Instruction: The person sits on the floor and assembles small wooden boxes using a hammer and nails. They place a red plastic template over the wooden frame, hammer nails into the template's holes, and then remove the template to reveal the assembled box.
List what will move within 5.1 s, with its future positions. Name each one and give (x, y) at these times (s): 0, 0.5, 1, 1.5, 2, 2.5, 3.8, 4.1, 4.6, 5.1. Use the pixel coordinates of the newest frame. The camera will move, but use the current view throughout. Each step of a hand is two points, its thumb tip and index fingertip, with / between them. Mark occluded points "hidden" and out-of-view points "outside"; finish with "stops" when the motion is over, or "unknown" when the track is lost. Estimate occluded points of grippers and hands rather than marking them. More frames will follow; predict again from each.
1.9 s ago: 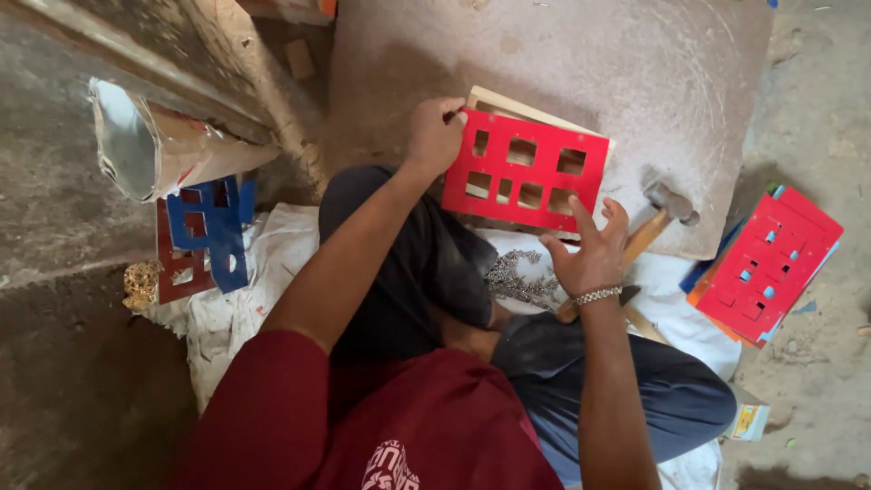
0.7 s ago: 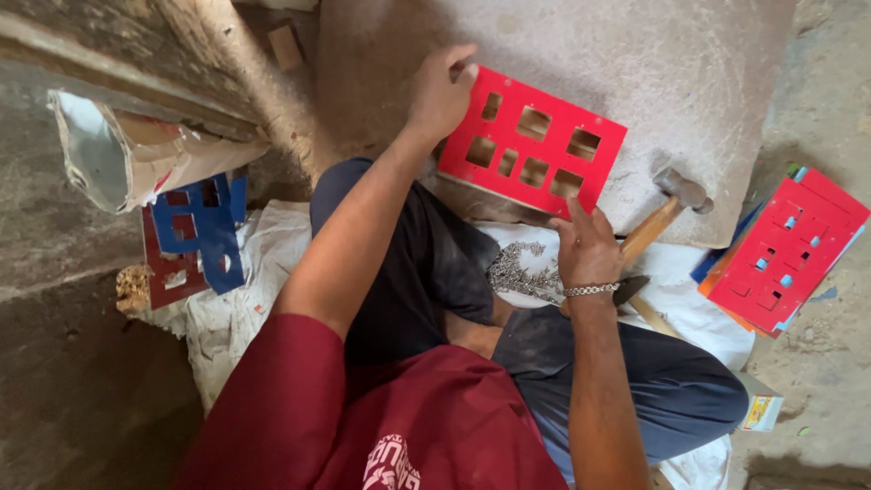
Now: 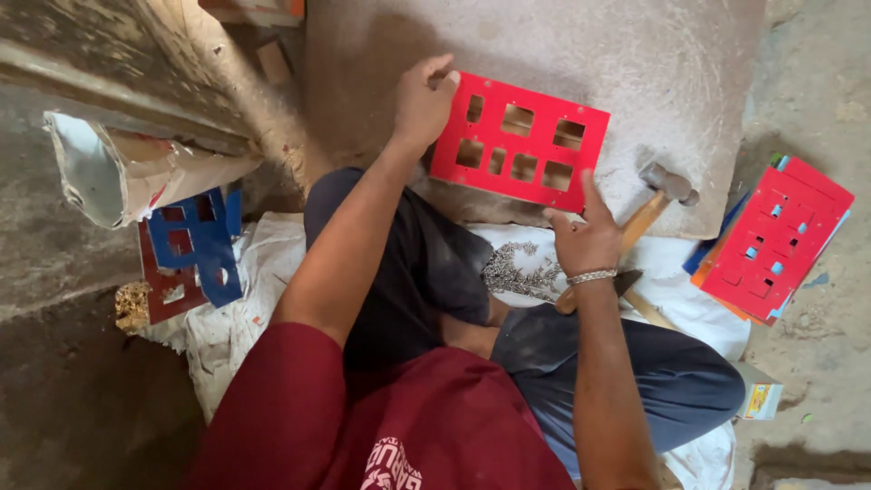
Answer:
red plastic panel with cutouts: (520, 142) (530, 142) (527, 189) (525, 130) stops
wooden box frame: (519, 147) (527, 154) (524, 202) (524, 134) stops
hammer with wooden handle: (644, 218) (644, 218) (644, 218) (639, 217) (659, 231) (659, 217) (664, 220) (659, 198) (633, 149) (646, 139)
small metal nail: hidden hidden hidden hidden hidden (560, 170) (611, 83) stops
left hand: (453, 72)/(453, 60) (457, 127)/(450, 137) (479, 191)/(463, 166) (520, 279)/(524, 265) (525, 273)/(536, 268) (555, 184)/(558, 176) (599, 89)/(607, 84) (597, 91)/(606, 86) (596, 95)/(596, 55) (592, 90)/(588, 53)
right hand: (554, 205)/(588, 172) (569, 201)/(578, 193) unknown

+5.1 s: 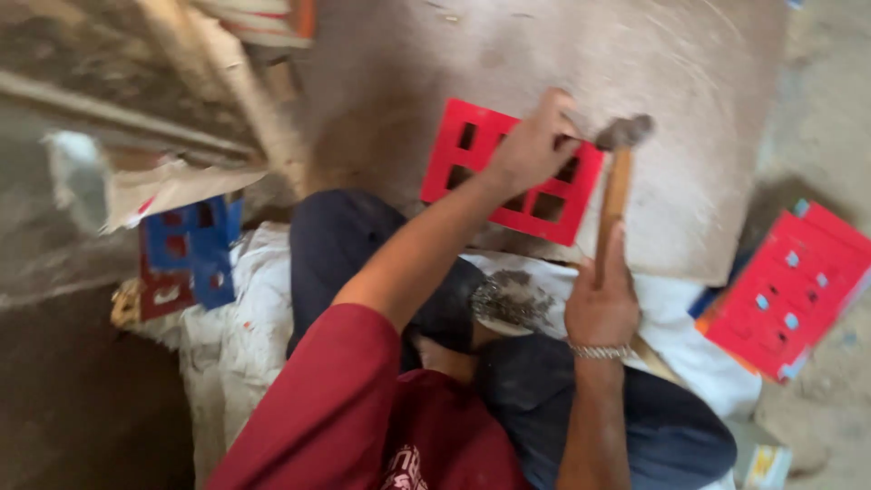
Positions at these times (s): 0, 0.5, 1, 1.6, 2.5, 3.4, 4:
red plastic panel with cutouts: (512, 171) (512, 171) (512, 171) (502, 174) (496, 173) (523, 187) (520, 192)
wooden box frame: (512, 174) (512, 174) (512, 174) (502, 176) (496, 177) (520, 194) (517, 199)
hammer with wooden handle: (614, 195) (602, 190) (599, 193) (674, 177) (648, 207) (623, 273) (623, 273)
left hand: (564, 140)/(558, 104) (564, 142)/(559, 100) (561, 144)/(556, 102) (546, 133)/(555, 95) (541, 132)/(541, 88) (468, 111)/(473, 109) (454, 125)/(441, 102)
right hand: (575, 256)/(612, 219) (574, 260)/(610, 226) (574, 261)/(606, 223) (616, 257)/(664, 224) (598, 263)/(648, 239) (540, 269)/(554, 243) (564, 292)/(598, 261)

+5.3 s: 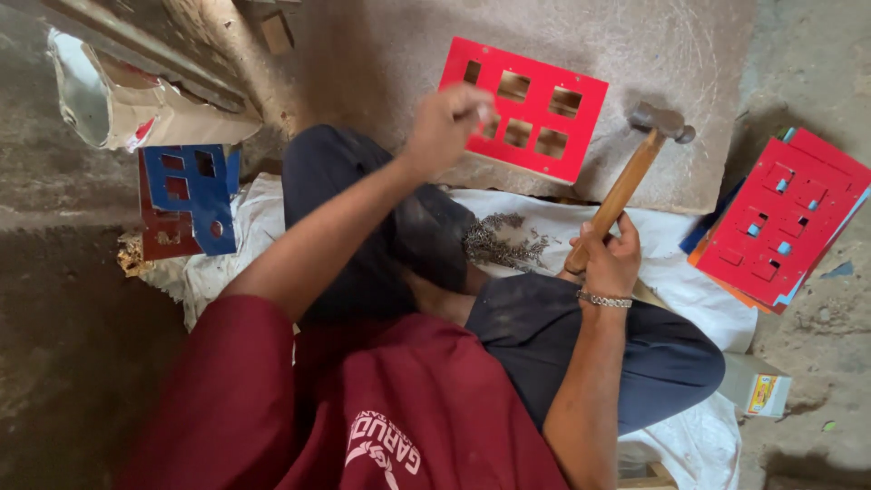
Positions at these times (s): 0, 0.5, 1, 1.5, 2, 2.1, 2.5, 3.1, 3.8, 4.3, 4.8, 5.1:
wooden box frame: (516, 116) (516, 116) (516, 116) (516, 116) (516, 116) (516, 116) (516, 111) (517, 108) (521, 111) (520, 96) (528, 82) (526, 91)
hammer with wooden handle: (625, 186) (629, 173) (623, 160) (524, 107) (489, 76) (493, 67) (493, 79) (535, 57) (495, 242) (513, 235) (520, 224) (479, 165)
left hand: (485, 116)/(492, 106) (487, 43)/(496, 33) (492, 47)/(496, 41) (485, 43)/outside (485, 43)/outside (485, 43)/outside (481, 43)/outside (468, 43)/(461, 11) (481, 40)/(470, 20) (457, 123)/(447, 90) (467, 115)/(456, 62) (467, 116)/(455, 64)
right hand: (585, 227)/(612, 209) (586, 222)/(606, 204) (595, 195)/(606, 190) (511, 183)/(546, 141) (494, 154)/(518, 102) (495, 151)/(520, 99) (499, 159)/(527, 105) (511, 144)/(549, 98) (475, 295)/(520, 260) (484, 275)/(530, 245) (493, 288)/(540, 250) (477, 236)/(510, 198)

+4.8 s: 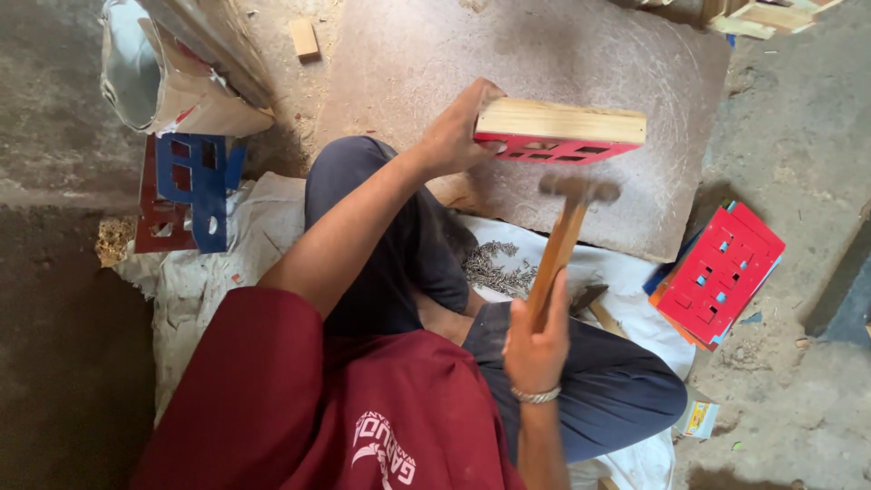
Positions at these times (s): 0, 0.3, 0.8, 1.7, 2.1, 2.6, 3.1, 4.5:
red plastic panel with cutouts: (555, 150) (553, 156) (558, 158) (526, 134) (515, 145) (512, 152) stops
wooden box frame: (561, 128) (559, 136) (564, 138) (522, 139) (512, 148) (509, 157) stops
hammer with wooden handle: (559, 248) (543, 193) (560, 204) (575, 262) (571, 256) (573, 270) (571, 270) (576, 258)
left hand: (501, 148)/(500, 102) (500, 148)/(498, 102) (500, 156)/(502, 109) (498, 91)/(470, 70) (482, 135)/(462, 117) (488, 278)/(495, 275) (492, 277)/(492, 273) (563, 131)/(575, 126)
right hand: (516, 305)/(561, 273) (510, 256)/(550, 225) (511, 271)/(554, 241) (542, 292)/(580, 269) (545, 279)/(577, 258) (549, 285)/(546, 289) (549, 284)/(549, 288) (561, 273)/(571, 255)

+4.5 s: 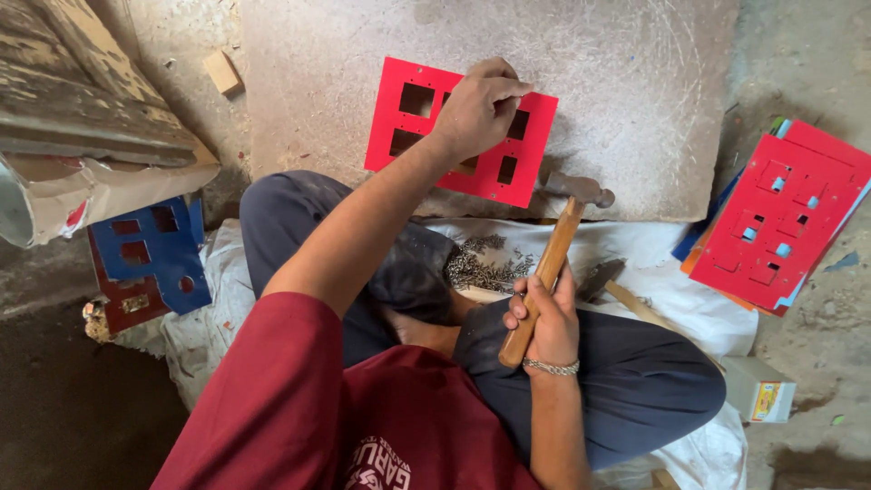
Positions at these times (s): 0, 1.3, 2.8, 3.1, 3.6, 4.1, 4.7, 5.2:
hammer with wooden handle: (554, 256) (547, 155) (575, 261) (572, 263) (578, 269) (573, 248) (573, 243) (508, 218)
left hand: (511, 100)/(525, 90) (512, 96)/(503, 41) (492, 289)/(497, 280) (476, 286)/(490, 282) (474, 289)/(485, 280) (442, 150)/(445, 147) (416, 77)/(413, 74) (427, 89)/(427, 81)
right hand: (534, 280)/(550, 250) (522, 214)/(555, 169) (548, 281)/(583, 246) (546, 285)/(586, 252) (548, 280)/(587, 245) (545, 274)/(585, 238) (544, 260)/(590, 224) (481, 271)/(525, 219)

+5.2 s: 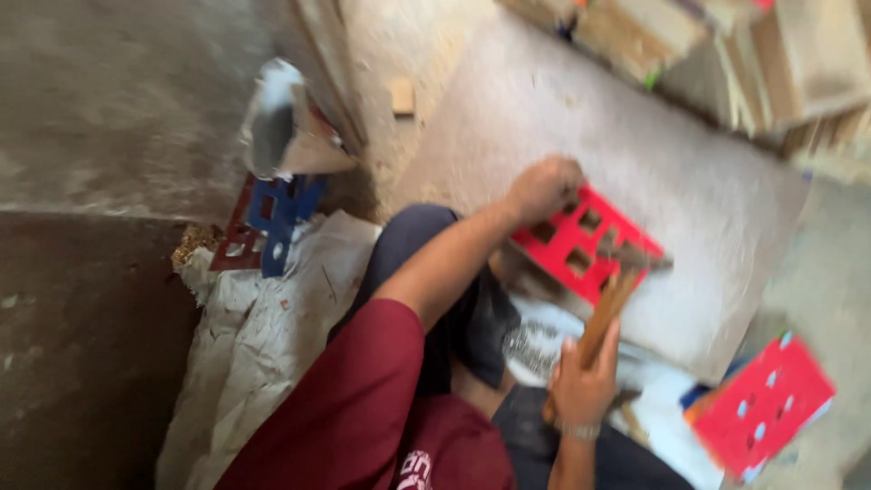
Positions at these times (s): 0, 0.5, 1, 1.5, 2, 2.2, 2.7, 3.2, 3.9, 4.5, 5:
red plastic panel with cutouts: (588, 242) (588, 242) (588, 242) (587, 242) (587, 246) (584, 250) (609, 276) (605, 296) outside hidden hidden
wooden box frame: (584, 249) (584, 249) (584, 249) (584, 245) (584, 249) (581, 254) (602, 280) (598, 301) outside hidden hidden
hammer with wooden handle: (606, 310) (605, 239) (599, 234) (615, 241) (592, 232) (607, 246) (666, 373) (641, 386) (636, 354) (655, 356) (665, 360)
wooden box frame: (815, 69) (815, 69) (815, 69) (815, 69) (815, 69) (815, 69) (815, 69) (815, 69) (815, 69) (851, 110) (703, 207)
left hand: (573, 189)/(577, 185) (572, 190)/(579, 151) (574, 185)/(578, 149) (570, 184)/(576, 139) (559, 186)/(573, 151) (557, 191)/(570, 158) (563, 250)/(586, 233) (543, 298)/(563, 313) outside (798, 150)/(831, 119) (664, 280)/(679, 263)
right hand: (567, 341)/(616, 316) (571, 285)/(611, 253) (568, 283)/(608, 250) (584, 286)/(629, 255) (564, 279)/(598, 248) (569, 296)/(609, 269) (620, 379)/(672, 371) (618, 383)/(649, 374) (617, 351)/(642, 349) (633, 347)/(626, 339) (650, 351)/(637, 349)

